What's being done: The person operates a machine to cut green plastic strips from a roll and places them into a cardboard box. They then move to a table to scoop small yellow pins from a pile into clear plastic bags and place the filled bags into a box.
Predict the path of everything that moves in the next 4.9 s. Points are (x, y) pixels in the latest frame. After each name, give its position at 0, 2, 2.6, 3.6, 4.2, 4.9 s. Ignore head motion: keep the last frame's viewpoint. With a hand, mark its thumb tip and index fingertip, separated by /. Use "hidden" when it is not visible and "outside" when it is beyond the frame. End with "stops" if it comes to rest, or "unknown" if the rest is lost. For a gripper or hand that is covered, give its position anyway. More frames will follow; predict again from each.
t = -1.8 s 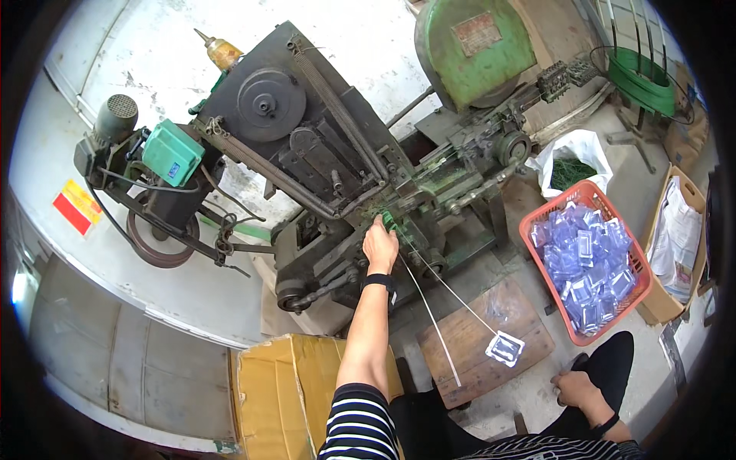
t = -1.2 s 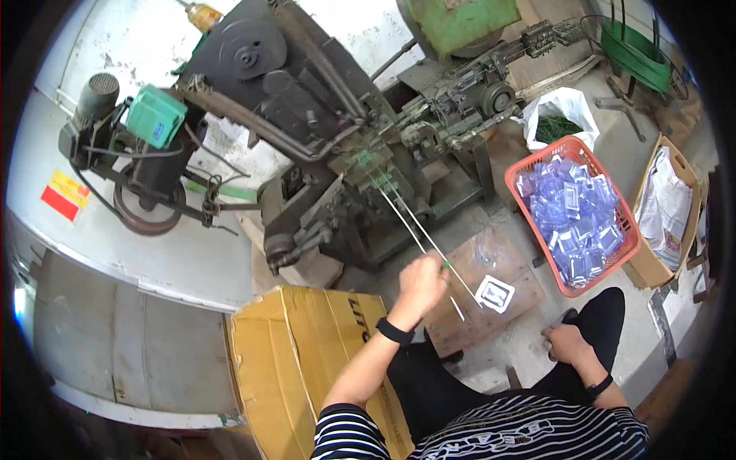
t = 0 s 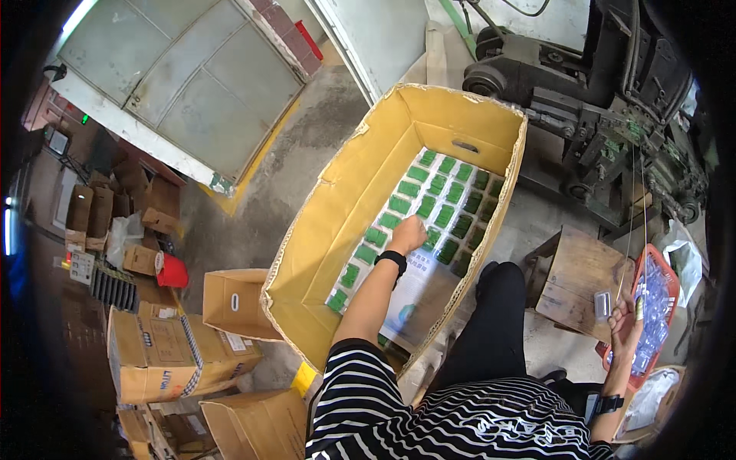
left hand: (424, 235)/(420, 235) (654, 377)/(651, 376) unknown
right hand: (638, 299)/(625, 292) outside unknown

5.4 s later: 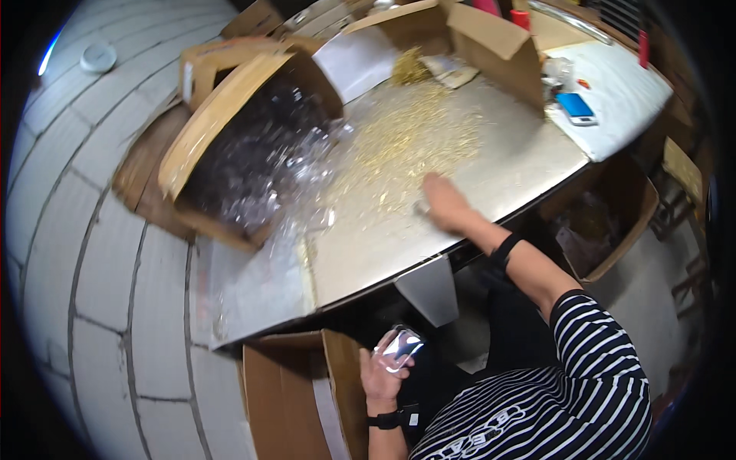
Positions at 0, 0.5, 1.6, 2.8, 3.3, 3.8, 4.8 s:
small clear plastic box: (401, 347) (444, 345) (454, 339) (461, 330) (434, 342) (429, 335) (276, 374)
left hand: (361, 349)/(393, 334) (423, 326)/(440, 326) (433, 324)/(452, 323) (444, 317)/(460, 316) (420, 322)/(436, 321) (409, 329)/(423, 321) (263, 377)/(273, 369)
right hand: (418, 206)/(429, 181) (416, 202)/(420, 177) (470, 327)/(455, 319) (484, 307)/(463, 300) (450, 354)/(433, 331) (463, 309)/(453, 299) (474, 293)/(468, 291)

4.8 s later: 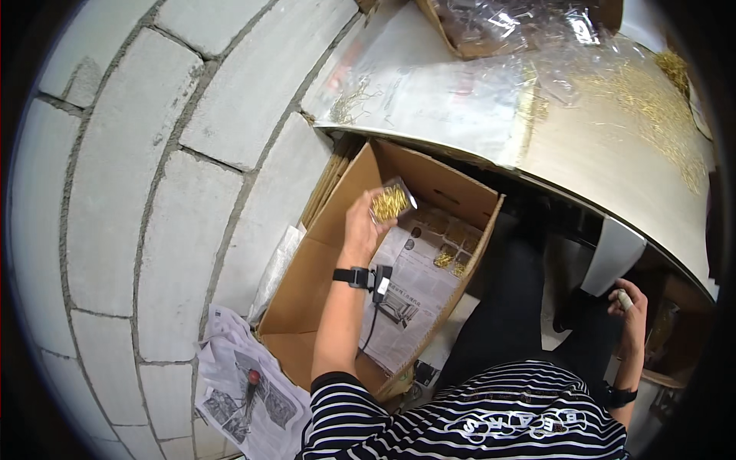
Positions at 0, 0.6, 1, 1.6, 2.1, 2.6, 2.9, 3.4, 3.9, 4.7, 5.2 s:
small clear plastic box: (391, 201) (430, 248) (430, 244) hidden hidden hidden hidden hidden hidden hidden hidden
small clear plastic box: hidden hidden hidden (517, 87) (558, 144) (556, 249) (554, 304) (567, 296) stops
left hand: (367, 193)/(383, 191) (420, 250)/(418, 245) (401, 219)/(402, 213) (522, 107)/(503, 109) (555, 132)/(549, 132) (539, 225)/(553, 226) (555, 272)/(561, 284) (564, 268)/(574, 275) (567, 271)/(577, 277) stops
right hand: (621, 292)/(616, 283) (588, 313)/(586, 306) (649, 208)/(650, 192) (646, 193)/(648, 166) (643, 162)/(651, 145) (659, 180)/(656, 166) (612, 192)/(625, 170) (614, 217)/(627, 197) (622, 214)/(627, 193) (621, 252)/(625, 224) (632, 224)/(635, 201)

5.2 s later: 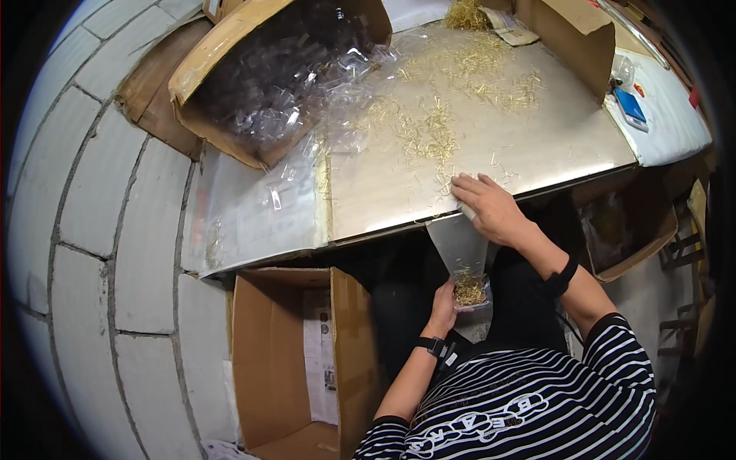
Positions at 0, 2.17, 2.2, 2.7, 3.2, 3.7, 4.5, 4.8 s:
small clear plastic box: (470, 292) (448, 295) stops
left hand: (452, 278)/(467, 277) (431, 283)/(445, 277) (431, 283)/(445, 277) (433, 282)/(445, 276) (435, 284)/(445, 277) (434, 282)/(446, 277) (443, 282)/(447, 275) (440, 279)/(446, 274)
right hand: (468, 203)/(459, 182) (472, 306)/(458, 283) (471, 308)/(458, 284) (468, 305)/(455, 284) (461, 307)/(444, 278) (474, 273)/(470, 279) (482, 269)/(477, 253) (470, 306)/(457, 283)

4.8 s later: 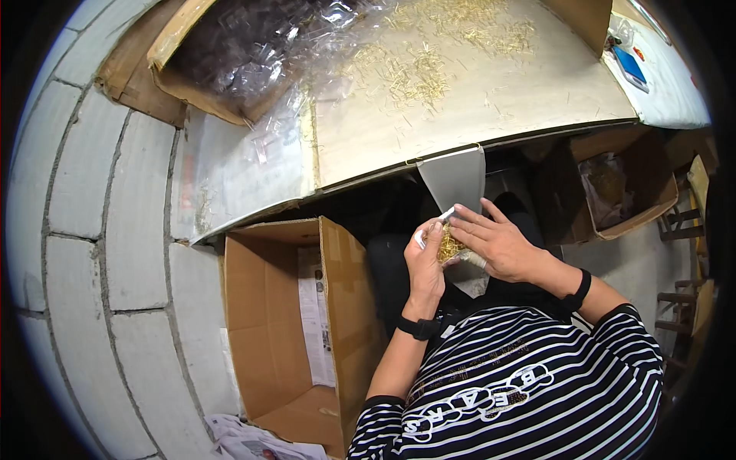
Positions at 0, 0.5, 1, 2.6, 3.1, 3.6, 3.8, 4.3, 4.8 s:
small clear plastic box: (447, 243) (449, 245) (443, 250) (460, 252) (457, 240) (452, 241) (452, 243) (439, 243) (439, 245)
left hand: (436, 226)/(442, 221) (425, 226)/(446, 221) (420, 230)/(434, 222) (439, 236)/(452, 230) (437, 234)/(446, 218) (430, 231)/(444, 222) (434, 229)/(444, 222) (422, 229)/(431, 221) (409, 233)/(434, 221)
right hand: (468, 254)/(454, 229) (459, 245)/(440, 212) (454, 261)/(436, 229) (466, 234)/(457, 229) (469, 219)/(464, 213) (467, 216)/(454, 207) (463, 230)/(441, 205) (458, 249)/(435, 224) (429, 245)/(415, 199)

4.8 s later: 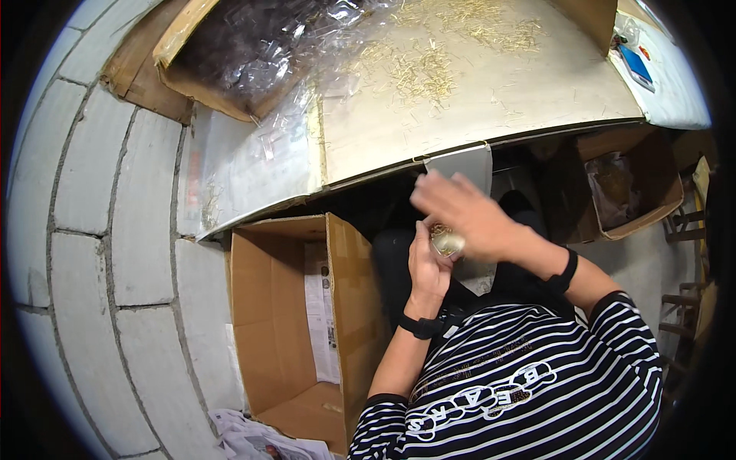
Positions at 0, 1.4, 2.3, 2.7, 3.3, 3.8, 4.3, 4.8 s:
small clear plastic box: (445, 242) (437, 231) (388, 231) (273, 282) (335, 271) (311, 272) hidden hidden
left hand: (415, 229)/(440, 217) (440, 231)/(426, 215) (345, 234)/(369, 219) (253, 289)/(260, 280) (335, 281)/(333, 280) (281, 279)/(284, 276) (339, 105)/(325, 117) (326, 113)/(322, 116)
right hand: (435, 241)/(421, 196) (457, 210)/(466, 208) (466, 196)/(464, 208) (487, 216)/(488, 221) (472, 257)/(475, 255) (442, 228)/(431, 216) (398, 129)/(388, 103) (438, 95)/(443, 72)

